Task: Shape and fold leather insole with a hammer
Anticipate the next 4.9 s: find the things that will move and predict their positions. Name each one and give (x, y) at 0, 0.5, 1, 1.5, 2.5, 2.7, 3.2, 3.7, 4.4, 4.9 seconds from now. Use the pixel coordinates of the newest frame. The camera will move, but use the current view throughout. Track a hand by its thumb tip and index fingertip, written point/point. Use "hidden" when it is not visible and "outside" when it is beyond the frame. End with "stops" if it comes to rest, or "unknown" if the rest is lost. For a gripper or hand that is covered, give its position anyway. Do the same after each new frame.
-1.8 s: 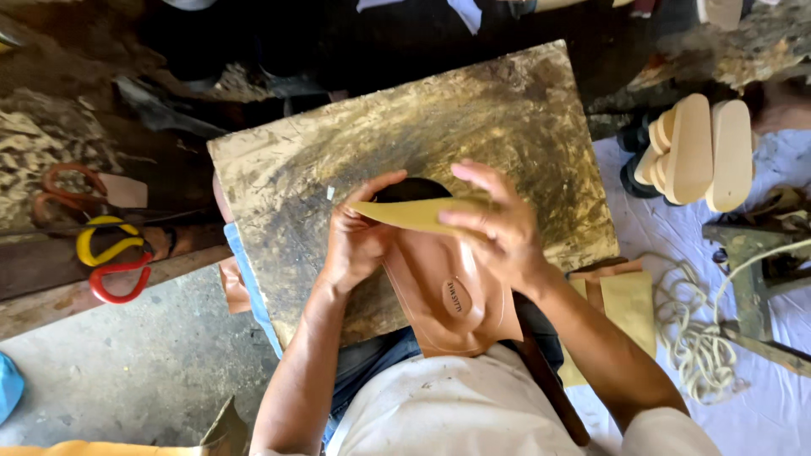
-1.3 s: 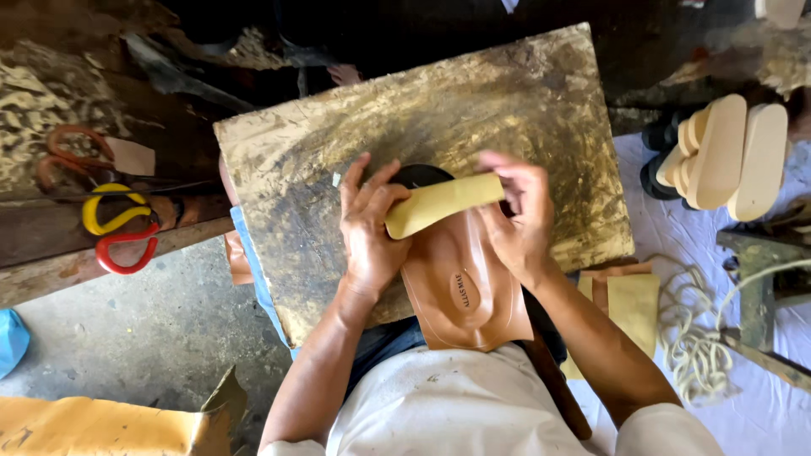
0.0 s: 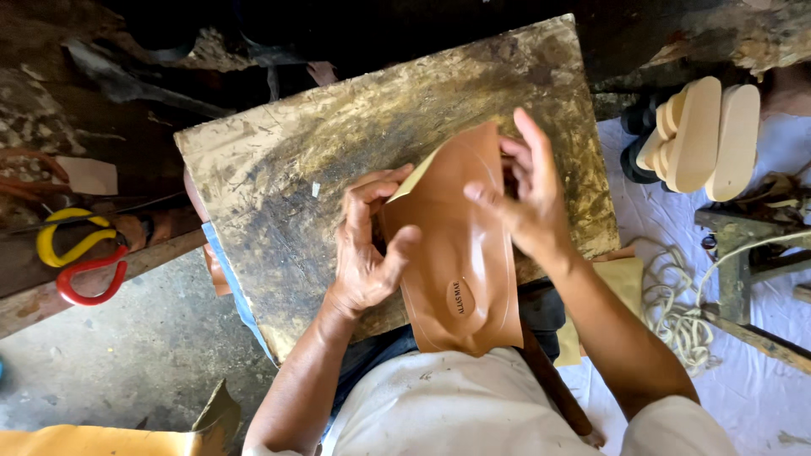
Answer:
tan leather insole on footbed: (454, 241) (507, 258) (494, 253) (504, 243) (464, 229) (459, 224) (462, 219) (490, 217) (506, 250) (486, 240)
left hand: (417, 227)/(399, 185) (476, 214)/(471, 206) (472, 208)/(475, 202) (469, 215)/(459, 195) (427, 179)/(400, 155) (425, 184)/(391, 148) (427, 184)/(393, 147) (471, 181)/(461, 169) (491, 214)/(494, 197) (466, 219)/(479, 204)
right hand: (466, 193)/(512, 113) (540, 220)/(548, 208) (502, 225)/(498, 192) (545, 201)/(598, 149) (447, 183)/(426, 157) (471, 193)/(447, 166) (486, 200)/(471, 175) (539, 194)/(548, 172) (547, 242)/(549, 219) (525, 208)/(510, 176)

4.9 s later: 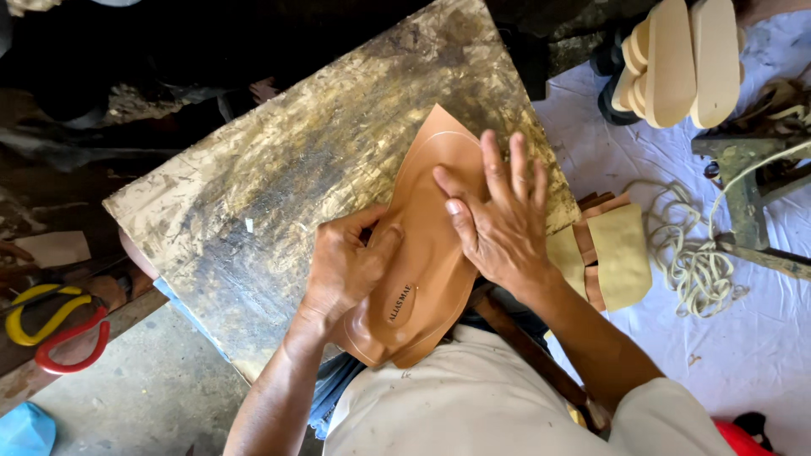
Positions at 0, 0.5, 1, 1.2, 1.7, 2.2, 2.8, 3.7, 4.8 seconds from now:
tan leather insole on footbed: (422, 241) (424, 236) (423, 237) (425, 236) (431, 238) (439, 241) (490, 212) (462, 195) (486, 250)
wooden-handled metal hammer: (517, 339) (517, 339) (517, 339) (517, 339) (517, 339) (517, 339) (548, 349) (522, 223) (653, 282)
left hand: (395, 225)/(407, 206) (393, 224)/(403, 202) (396, 227)/(404, 200) (387, 221)/(404, 202) (391, 223)/(404, 208) (398, 226)/(413, 211) (388, 254)/(383, 230) (394, 224)/(386, 224) (397, 267)/(394, 263)
right hand: (455, 199)/(436, 168) (461, 197)/(447, 168) (430, 193)/(426, 176) (423, 222)/(411, 197) (474, 225)/(461, 194) (515, 288)/(505, 261) (520, 356)/(543, 346) (500, 245)/(529, 222) (620, 292)/(610, 282)

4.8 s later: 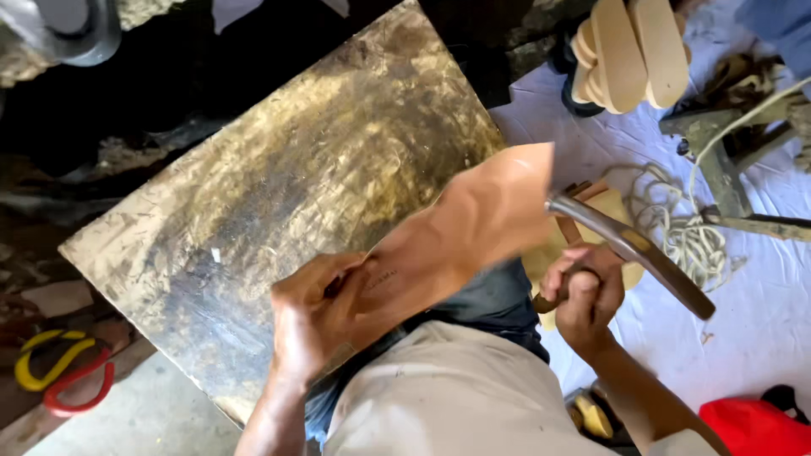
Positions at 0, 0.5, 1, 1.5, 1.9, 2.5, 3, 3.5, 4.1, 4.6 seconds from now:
tan leather insole on footbed: (444, 243) (418, 244) (406, 221) (404, 222) (388, 238) (391, 239) (396, 251) (356, 236) (369, 236) (371, 231)
wooden-handled metal hammer: (608, 253) (495, 251) (581, 304) (527, 246) (423, 202) (508, 214) (475, 260) (469, 244) (440, 247) (395, 230)
left hand: (364, 270)/(361, 266) (374, 251)/(347, 241) (346, 241)/(337, 246) (346, 242)/(338, 246) (333, 253)/(324, 253) (336, 257)/(326, 262) (335, 256)/(328, 267) (281, 213)/(249, 182) (283, 302)/(256, 284) (280, 296)/(252, 286)
right hand: (582, 268)/(571, 260) (485, 272)/(506, 256) (551, 291)/(539, 269) (451, 242)/(477, 214) (462, 218)/(493, 214) (483, 240)/(504, 229) (478, 287)/(485, 257) (485, 264)/(501, 242) (458, 264)/(482, 247) (440, 242)/(435, 230)

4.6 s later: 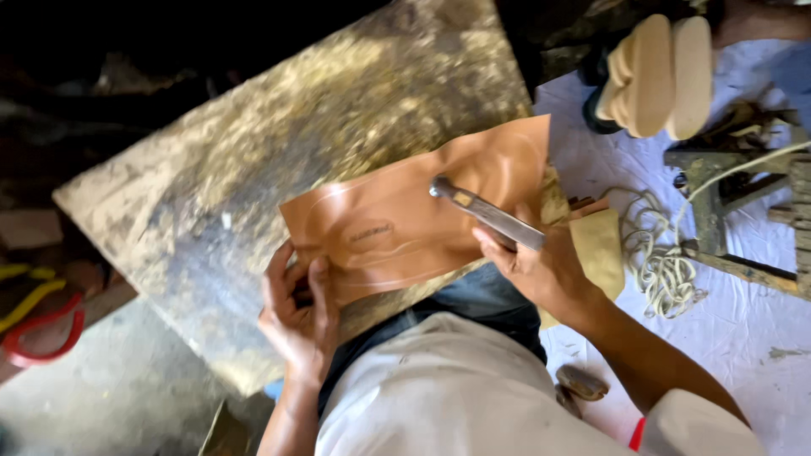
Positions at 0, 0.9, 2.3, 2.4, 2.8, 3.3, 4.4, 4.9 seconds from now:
tan leather insole on footbed: (424, 213) (428, 221) (431, 200) (435, 198) (432, 205) (433, 198) (419, 212) (440, 213)
wooden-handled metal hammer: (497, 222) (537, 261) (536, 220) (501, 214) (550, 237) (584, 309) (540, 267) (523, 237)
left hand: (317, 264)/(287, 247) (447, 267)/(451, 239) (423, 269)/(437, 245) (423, 272)/(436, 250) (429, 270)/(436, 248) (427, 266)/(435, 246) (384, 286)/(392, 265) (396, 283)/(405, 260)
right hand: (487, 237)/(488, 224) (512, 270)/(539, 257) (515, 230)/(544, 218) (493, 235)/(531, 221) (527, 255)/(557, 244) (496, 265)/(522, 255) (511, 275)/(526, 250) (509, 249)/(528, 243)

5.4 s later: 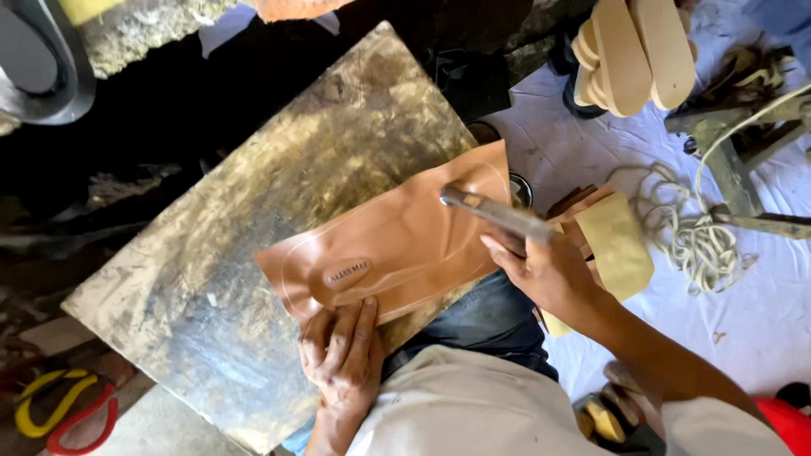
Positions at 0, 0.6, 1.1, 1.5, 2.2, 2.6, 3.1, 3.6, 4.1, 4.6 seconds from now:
tan leather insole on footbed: (393, 241) (405, 234) (391, 211) (351, 231) (325, 244) (339, 233) (341, 222) (320, 224) (289, 274) (310, 303)
wooden-handled metal hammer: (501, 220) (566, 230) (562, 241) (466, 274) (489, 292) (458, 288) (486, 322) (476, 286) (465, 311) (508, 383)
left hand: (363, 319)/(369, 301) (411, 318)/(377, 301) (354, 231)/(349, 233) (358, 273)/(354, 265) (333, 293)/(338, 297) (350, 259)/(336, 259) (351, 257)/(331, 261) (332, 263)/(325, 267) (315, 302)/(289, 276) (316, 310)/(291, 296)
right hand: (489, 242)/(506, 218) (526, 252)/(551, 271) (523, 263)/(525, 266) (451, 285)/(459, 258) (494, 318)/(507, 275) (460, 306)/(473, 289) (488, 317)/(510, 286) (488, 307)/(500, 277) (487, 330)/(497, 299) (474, 348)/(478, 321)

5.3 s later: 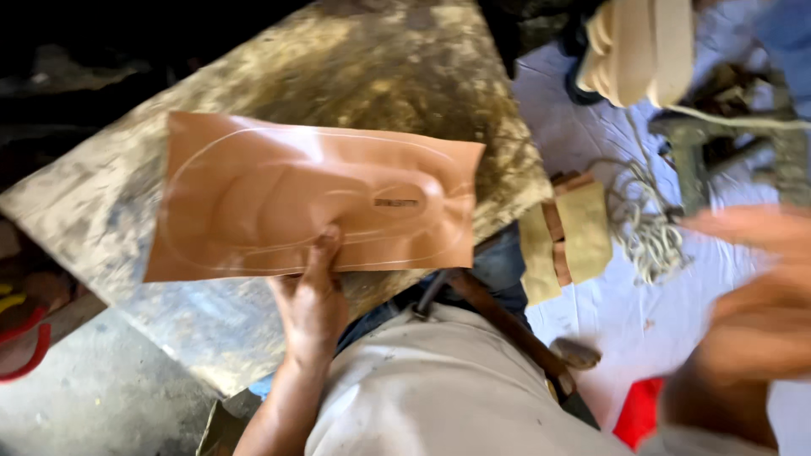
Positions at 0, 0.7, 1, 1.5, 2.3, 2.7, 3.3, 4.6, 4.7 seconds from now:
tan leather insole on footbed: (317, 199) (338, 184) (346, 181) (351, 190) (349, 183) (353, 192) (364, 232) (354, 225) (354, 228)
wooden-handled metal hammer: (497, 317) (497, 317) (497, 317) (497, 317) (497, 317) (497, 317) (508, 299) (482, 214) (473, 211)
left hand: (332, 228)/(302, 204) (310, 235)/(374, 192) (353, 230)/(384, 207) (353, 188)/(387, 160) (308, 202)/(346, 174) (298, 213)/(364, 189) (288, 310)/(291, 271) (260, 259)/(262, 298) (258, 244)/(274, 238)
right hand: (689, 270)/(647, 239) (424, 247)/(446, 207) (413, 237)/(394, 198) (382, 172)/(365, 129) (371, 136)/(335, 94) (363, 153)/(333, 123) (495, 317)/(525, 313) (471, 238)/(484, 207) (461, 228)/(477, 196)

